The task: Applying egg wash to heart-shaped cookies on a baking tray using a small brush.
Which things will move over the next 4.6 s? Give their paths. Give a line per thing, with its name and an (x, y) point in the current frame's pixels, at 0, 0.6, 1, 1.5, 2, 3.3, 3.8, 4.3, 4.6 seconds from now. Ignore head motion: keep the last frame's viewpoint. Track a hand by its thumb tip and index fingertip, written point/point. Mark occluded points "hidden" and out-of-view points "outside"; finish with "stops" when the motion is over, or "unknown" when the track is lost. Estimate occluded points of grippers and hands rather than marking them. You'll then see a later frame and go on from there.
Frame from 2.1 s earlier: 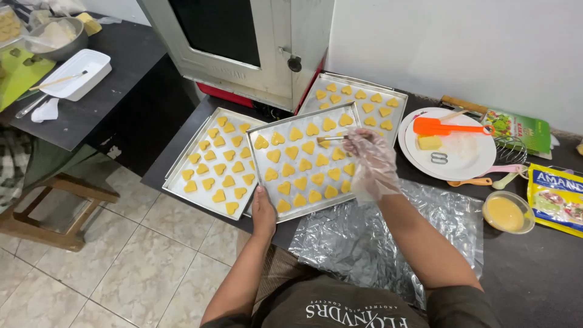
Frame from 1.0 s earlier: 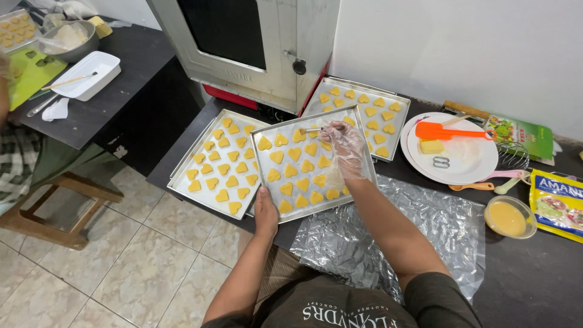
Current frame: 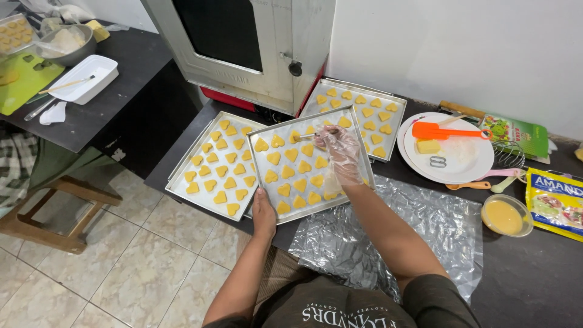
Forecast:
small pastry brush: (314, 135) (315, 132) (315, 133) (311, 137) (320, 135) (535, 152) (569, 220) (535, 220) (525, 221)
right hand: (322, 132)/(326, 129) (322, 131)/(325, 127) (321, 132)/(323, 127) (318, 134)/(320, 131) (327, 132)/(329, 129) (566, 163)/(565, 159) outside (550, 221)/(548, 214) (541, 214)/(535, 213)

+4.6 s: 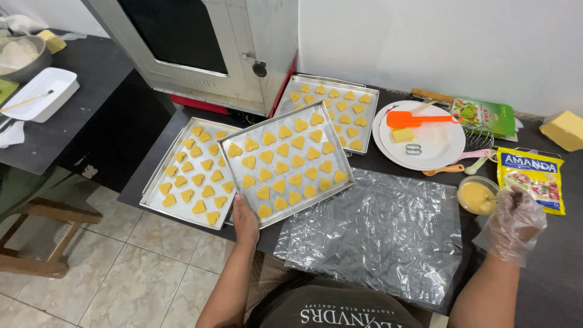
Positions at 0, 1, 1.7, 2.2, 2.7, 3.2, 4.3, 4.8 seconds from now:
small pastry brush: (502, 199) (502, 196) (505, 196) (511, 198) (511, 198) (519, 198) (397, 127) (312, 125)
right hand: (516, 191)/(511, 190) (517, 189)/(512, 191) (519, 195)/(515, 190) (528, 196)/(530, 193) (524, 192)/(524, 194) (538, 196)/(529, 195) (415, 122)/(425, 122) (319, 118)/(325, 117)

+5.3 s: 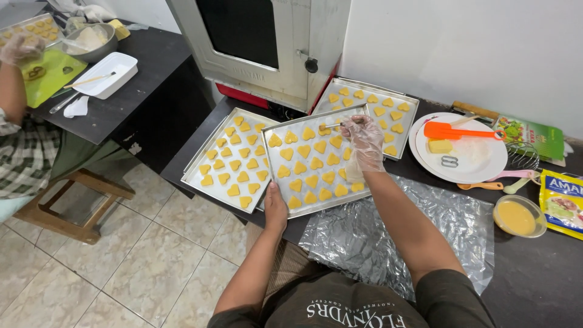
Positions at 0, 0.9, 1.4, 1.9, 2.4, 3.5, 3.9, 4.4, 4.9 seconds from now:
small pastry brush: (343, 124) (340, 129) (350, 126) (346, 127) (391, 113) (563, 211) (543, 216) (543, 214) (550, 217)
left hand: (271, 181)/(280, 177) (269, 183)/(280, 179) (269, 182)/(280, 178) (270, 183)/(279, 179) (269, 185)/(277, 180) (268, 183)/(271, 180) stops
right hand: (347, 121)/(353, 118) (344, 125)/(349, 123) (357, 122)/(362, 119) (352, 123)/(356, 120) (402, 112)/(410, 111) (579, 205)/(576, 207) (554, 207)/(552, 207) (557, 208)/(554, 210) (566, 212)/(561, 211)

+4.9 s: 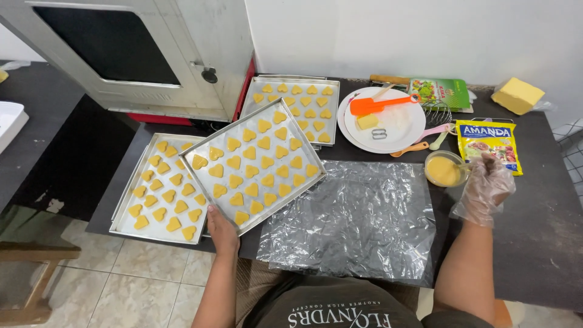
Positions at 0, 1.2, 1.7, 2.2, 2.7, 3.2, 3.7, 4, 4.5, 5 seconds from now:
small pastry brush: (474, 164) (483, 168) (490, 167) (461, 129) (306, 113) (285, 116) (284, 114) (287, 113) (281, 119) (291, 116)
right hand: (484, 157)/(481, 156) (498, 158)/(497, 167) (508, 157)/(509, 166) (487, 127)/(491, 131) (316, 106)/(323, 104) (291, 110)/(295, 104) (289, 110)/(292, 105) (293, 108)/(296, 102) (287, 114)/(290, 108) (297, 110)/(300, 105)

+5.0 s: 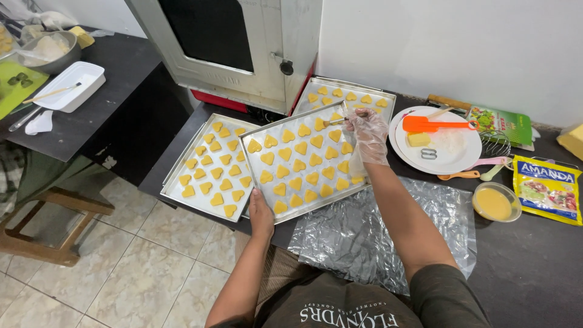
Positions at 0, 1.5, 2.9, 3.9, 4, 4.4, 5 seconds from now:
small pastry brush: (343, 120) (342, 117) (559, 192) (535, 209) (536, 209) (539, 211) (546, 208)
right hand: (350, 116)/(355, 111) (348, 113)/(352, 109) outside (559, 202)/(557, 203) (560, 202)/(560, 204) (566, 208)/(563, 206) (552, 211)/(566, 199)

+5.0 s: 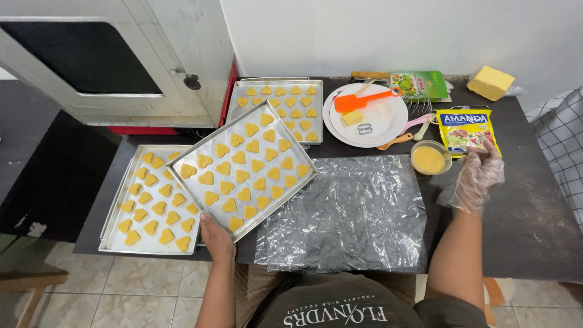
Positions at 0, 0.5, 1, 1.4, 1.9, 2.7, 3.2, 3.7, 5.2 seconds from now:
small pastry brush: (471, 152) (474, 147) (384, 102) (294, 111) (282, 111) (283, 111) (282, 113) (278, 116) (276, 113)
right hand: (477, 154)/(484, 140) (490, 143)/(504, 137) (402, 99)/(407, 96) (302, 104)/(307, 101) (289, 104)/(289, 100) (289, 103)/(289, 100) (286, 107)/(287, 105) (281, 110)/(282, 107) (279, 108)/(281, 104)

